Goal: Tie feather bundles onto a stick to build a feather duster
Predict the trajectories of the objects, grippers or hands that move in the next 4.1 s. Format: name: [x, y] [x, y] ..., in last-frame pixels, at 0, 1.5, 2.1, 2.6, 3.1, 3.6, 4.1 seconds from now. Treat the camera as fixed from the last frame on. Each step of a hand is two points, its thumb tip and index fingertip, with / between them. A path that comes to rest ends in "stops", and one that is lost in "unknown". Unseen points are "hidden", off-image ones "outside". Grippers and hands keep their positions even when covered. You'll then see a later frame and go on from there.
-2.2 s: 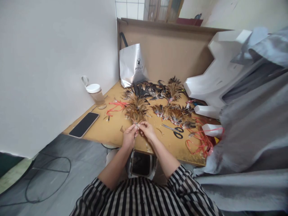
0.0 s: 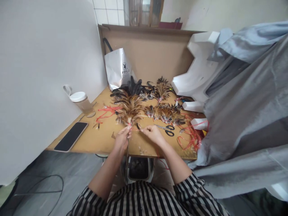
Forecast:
feather duster on a stick: [131, 106] [137, 99] [140, 100] [142, 100] [143, 100] [143, 99] [135, 97]
red binding string: [140, 130] [150, 141] [153, 141] [152, 139] [154, 141] [154, 141] [150, 139]
small brown feather bundle: [150, 112] [142, 105] [139, 109] [141, 108] [140, 109] [141, 109] hidden
left hand: [132, 127]/[131, 128] [136, 115]/[136, 115] [139, 116]/[139, 116] [139, 115]/[140, 115] [140, 117]/[140, 117] [141, 116]/[142, 117] [135, 114]/[135, 116]
right hand: [141, 130]/[143, 135] [142, 111]/[142, 113] [138, 115]/[139, 116] [145, 109]/[145, 113] [139, 113]/[141, 116] [140, 112]/[143, 116] [137, 117]/[136, 119]

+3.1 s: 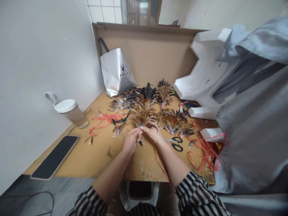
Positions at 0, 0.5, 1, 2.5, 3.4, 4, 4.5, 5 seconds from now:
feather duster on a stick: [144, 109] [145, 108] [135, 106] [146, 152] [124, 119] [135, 125] [138, 125] [145, 125]
red binding string: [160, 163] [160, 163] [155, 161] [202, 164] [173, 190] [153, 208] [153, 209] [150, 202]
left hand: [142, 130]/[142, 129] [143, 130]/[144, 129] [135, 128]/[136, 129] [94, 192]/[101, 182] [117, 154]/[115, 151] [128, 162]/[129, 161] [132, 160]/[129, 154] [133, 159]/[131, 152]
right hand: [140, 126]/[143, 129] [141, 125]/[145, 129] [138, 131]/[137, 133] [167, 147]/[168, 147] unknown

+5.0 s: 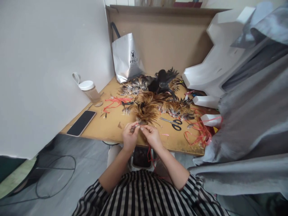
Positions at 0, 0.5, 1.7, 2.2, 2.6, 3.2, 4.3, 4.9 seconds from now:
feather duster on a stick: [150, 103] [156, 106] [142, 101] [132, 99] [133, 98] [134, 98] stops
red binding string: [150, 154] [149, 153] [152, 152] [155, 142] [148, 140] [149, 143] [146, 144] [146, 144]
small brown feather bundle: [159, 103] [159, 103] [159, 103] [158, 103] [157, 103] [156, 106] [133, 115] [135, 113]
left hand: [139, 127]/[138, 123] [144, 131]/[146, 123] [142, 126]/[142, 127] [135, 120]/[134, 121] [136, 121]/[135, 121] [137, 121]/[136, 121] [135, 120]/[137, 121] [138, 121]/[139, 122]
right hand: [141, 128]/[139, 127] [145, 126]/[145, 127] [146, 127]/[144, 128] [159, 110]/[159, 111] [160, 108]/[162, 109] [155, 112]/[157, 113] [137, 120]/[139, 120] [138, 121]/[140, 121]

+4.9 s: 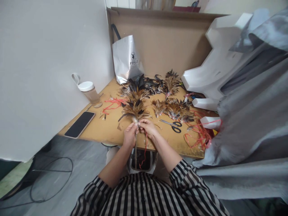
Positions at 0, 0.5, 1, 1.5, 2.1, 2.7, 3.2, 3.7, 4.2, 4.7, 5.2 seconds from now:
feather duster on a stick: [136, 101] [138, 102] [139, 102] [145, 102] [157, 113] [144, 127] [118, 96] [129, 96] [144, 101] [148, 104] [149, 101]
red binding string: [146, 147] [145, 148] [145, 148] [145, 155] [157, 149] [162, 130] [185, 143] [155, 155] [137, 128] [146, 150] [148, 150]
left hand: [138, 124]/[139, 124] [138, 125]/[139, 126] [139, 126]/[140, 125] [139, 127]/[138, 122] [135, 132]/[138, 123] [115, 141]/[119, 135] [105, 124]/[105, 125] [120, 123]/[119, 124] [135, 128]/[135, 128] [137, 130]/[137, 130] [139, 126]/[140, 120]
right hand: [138, 123]/[140, 123] [139, 124]/[140, 125] [140, 126]/[140, 127] [141, 130]/[138, 133] [140, 121]/[141, 123] [158, 117]/[158, 118] [202, 163]/[204, 169] [201, 183]/[194, 173] [137, 128]/[136, 129] [140, 130]/[139, 131] [140, 123]/[139, 122]

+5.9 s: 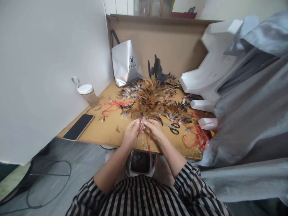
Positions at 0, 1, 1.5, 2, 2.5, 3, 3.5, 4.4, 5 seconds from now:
feather duster on a stick: [149, 98] [136, 96] [130, 98] [128, 101] [129, 99] [129, 99] [135, 97] [138, 98] [139, 98]
red binding string: [149, 146] [150, 138] [157, 139] [144, 141] [145, 140] [146, 139] [149, 141] [150, 140] [150, 139]
small brown feather bundle: hidden [157, 107] [157, 107] [156, 108] [155, 108] [150, 108] [135, 109] stops
left hand: [140, 122]/[142, 121] [142, 116]/[141, 117] [134, 116]/[133, 116] [131, 118]/[130, 118] [132, 118]/[132, 118] [133, 117]/[133, 118] [135, 116]/[137, 118] [137, 118]/[138, 122] [136, 117]/[138, 120]
right hand: [144, 122]/[143, 124] [140, 116]/[140, 118] [143, 116]/[143, 122] [155, 116]/[157, 119] [154, 117]/[155, 119] [148, 112]/[148, 114] [135, 117]/[137, 119] [136, 116]/[138, 119] [138, 116]/[142, 119]

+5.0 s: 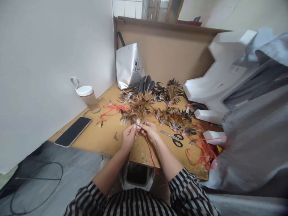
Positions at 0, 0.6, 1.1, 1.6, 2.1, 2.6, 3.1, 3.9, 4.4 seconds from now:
feather duster on a stick: [141, 104] [141, 104] [144, 104] [143, 103] [142, 102] [146, 109] [150, 136] [140, 141] [115, 97]
red binding string: [151, 153] [149, 152] [150, 154] [151, 153] [151, 153] [145, 157] [164, 158] [167, 154] [171, 146]
left hand: [137, 126]/[139, 129] [137, 126]/[138, 130] [139, 127]/[139, 130] [140, 130]/[140, 129] [139, 130]/[139, 132] [129, 127]/[131, 129] [125, 140]/[132, 138] [104, 148]/[109, 143] [103, 126]/[101, 132]
right hand: [139, 125]/[143, 128] [137, 126]/[141, 126] [139, 125]/[141, 126] [142, 126]/[142, 130] [141, 127]/[140, 130] [133, 133]/[131, 135] [131, 126]/[129, 128] [150, 125]/[151, 125] [196, 174]/[195, 180]

